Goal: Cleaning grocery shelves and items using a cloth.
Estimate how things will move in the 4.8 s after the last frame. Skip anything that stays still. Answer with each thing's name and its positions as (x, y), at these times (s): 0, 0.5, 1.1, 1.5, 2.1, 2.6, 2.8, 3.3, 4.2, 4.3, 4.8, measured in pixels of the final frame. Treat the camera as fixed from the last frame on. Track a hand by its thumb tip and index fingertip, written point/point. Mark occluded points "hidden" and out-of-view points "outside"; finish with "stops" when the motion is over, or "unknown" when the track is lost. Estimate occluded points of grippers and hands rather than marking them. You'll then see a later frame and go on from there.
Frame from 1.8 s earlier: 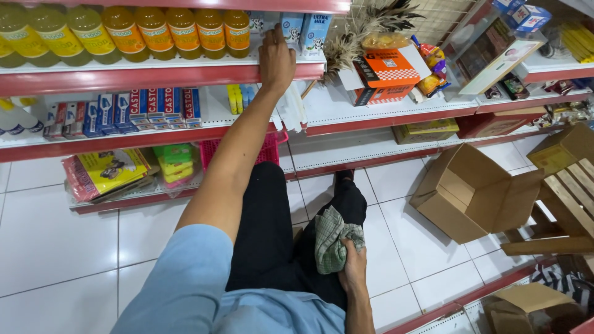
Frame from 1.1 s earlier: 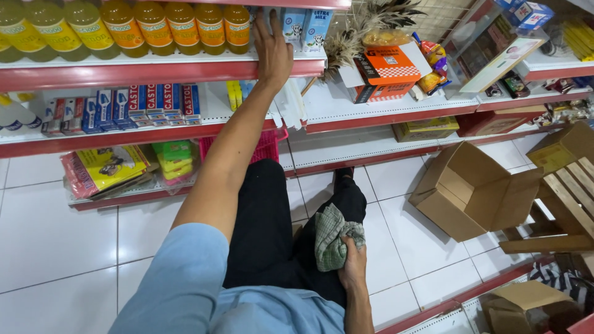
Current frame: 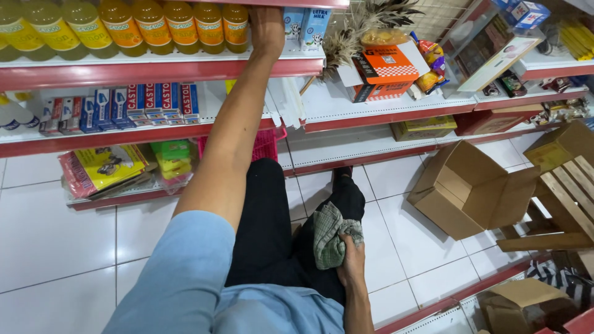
green checked cloth: (332, 235) (332, 236) (330, 237) (331, 237) (327, 213) (301, 205) (291, 218) (324, 216) (295, 229) (296, 229) (345, 212)
blue Ultra Milk carton: hidden hidden (268, 44) (265, 103) (291, 218) (286, 227) (288, 212) (290, 215) (285, 207) (283, 208) (296, 219)
left hand: (276, 15)/(273, 9) (261, 31)/outside (270, 57)/(262, 29) (267, 112)/(238, 96) (280, 194)/(304, 207) (283, 196)/(304, 202) (274, 192)/(299, 202) (279, 193)/(303, 199) (278, 189)/(292, 197) (277, 189)/(288, 195) (295, 202)/(303, 205)
right hand: (343, 233)/(340, 226) (342, 234)/(338, 227) (340, 235)/(338, 228) (341, 235)/(338, 226) (334, 215)/(332, 203) (295, 228)/(296, 198) (292, 244)/(283, 214) (324, 223)/(321, 201) (303, 251)/(287, 227) (306, 250)/(286, 227) (354, 216)/(355, 200)

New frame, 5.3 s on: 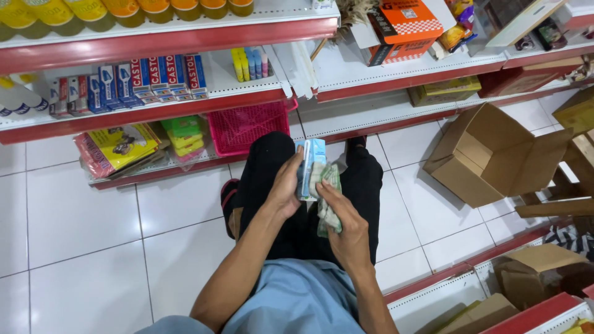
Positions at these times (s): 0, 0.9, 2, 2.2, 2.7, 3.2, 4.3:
green checked cloth: (328, 195) (352, 193) (313, 201) (339, 210) (345, 213) stops
blue Ultra Milk carton: (311, 167) (317, 205) (296, 166) (288, 149) (313, 41) (314, 5) outside
left hand: (300, 149)/(318, 153) (318, 196)/(330, 181) (279, 149)/(305, 151) (281, 133)/(296, 133) (319, 37)/(301, 23) outside (310, 13)/outside
right hand: (330, 216)/(322, 183) (358, 201)/(341, 184) (319, 224)/(308, 194) (348, 215)/(339, 196) (359, 212)/(352, 198) stops

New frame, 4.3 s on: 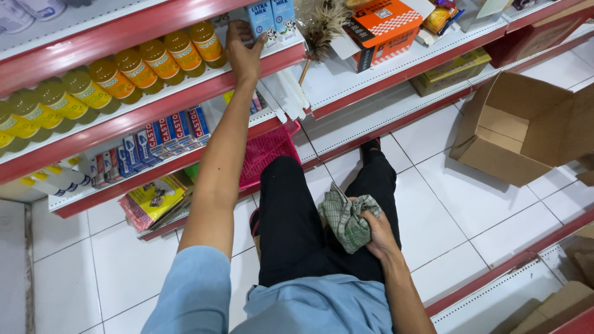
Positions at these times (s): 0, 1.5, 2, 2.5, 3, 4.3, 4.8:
left hand: (265, 35)/(248, 28) (269, 35)/(230, 17) (280, 39)/(248, 15) (275, 45)/(243, 7) (241, 14)/(238, 11) stops

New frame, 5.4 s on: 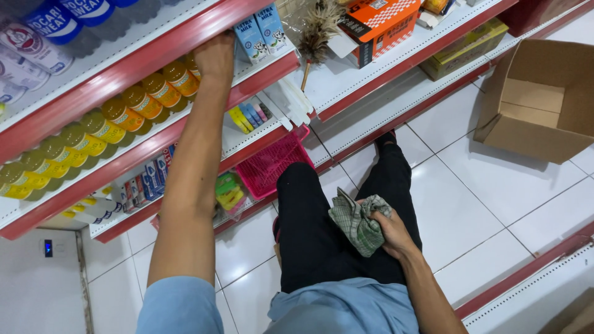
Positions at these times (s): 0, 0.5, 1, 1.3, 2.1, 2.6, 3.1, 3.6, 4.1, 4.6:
green checked cloth: (359, 222) (356, 223) (359, 211) (358, 192) (310, 218) (340, 198) (310, 215) (314, 205) (338, 195) (326, 239)
blue Ultra Milk carton: hidden (222, 44) (272, 135) (287, 196) (308, 194) (311, 206) (307, 188) (310, 196) (311, 200) (305, 194)
left hand: (223, 47)/(223, 35) (234, 69)/(241, 55) (266, 151)/(250, 126) (270, 182)/(290, 178) (297, 186)/(313, 185) (305, 186)/(322, 188) (291, 181)/(315, 181) (296, 181)/(317, 182) (302, 183)/(323, 184) (288, 181)/(312, 182)
right hand: (368, 214)/(356, 205) (365, 213)/(354, 204) (370, 203)/(360, 194) (374, 189)/(365, 177) (314, 229)/(306, 198) (340, 183)/(334, 167) (319, 235)/(292, 211) (318, 219)/(301, 192) (338, 184)/(332, 170) (328, 246)/(309, 223)

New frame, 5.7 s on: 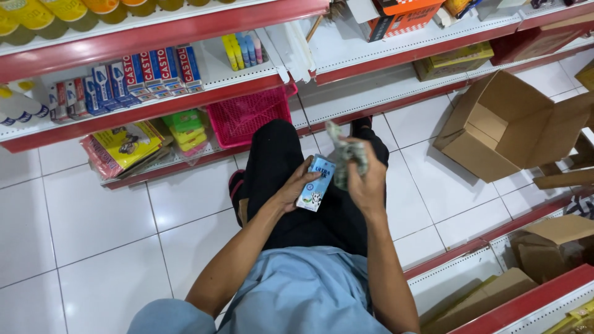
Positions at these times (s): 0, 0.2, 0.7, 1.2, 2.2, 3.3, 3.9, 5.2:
green checked cloth: (346, 156) (336, 166) (321, 152) (324, 183) stops
blue Ultra Milk carton: (316, 184) (312, 189) (307, 166) (286, 152) outside outside outside outside
left hand: (319, 172)/(320, 158) (316, 174)/(322, 161) (294, 153)/(317, 155) (269, 144)/(293, 141) outside outside outside outside
right hand: (350, 159)/(341, 142) (334, 165)/(332, 156) (320, 167)/(320, 147) (329, 191)/(320, 174) (330, 195)/(320, 180) (332, 193)/(324, 179) stops

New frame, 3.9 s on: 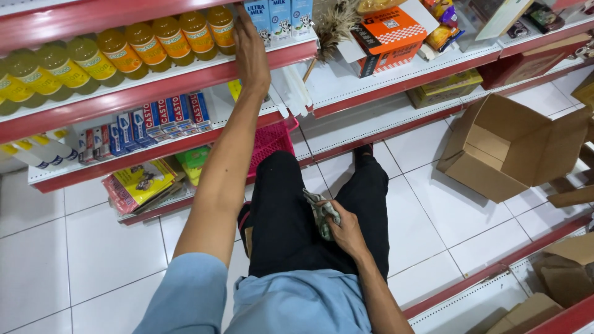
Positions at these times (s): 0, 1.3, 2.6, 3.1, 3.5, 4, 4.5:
green checked cloth: (321, 213) (320, 211) (312, 216) (314, 217) (315, 218) (318, 217) (282, 230)
left hand: (253, 40)/(236, 3) (265, 44)/(238, 17) unknown
right hand: (327, 217)/(318, 204) (324, 214)/(316, 204) (317, 216)/(309, 207) (319, 217)/(310, 207) (319, 216)/(311, 207) (320, 216)/(313, 207) (290, 235)/(278, 221)

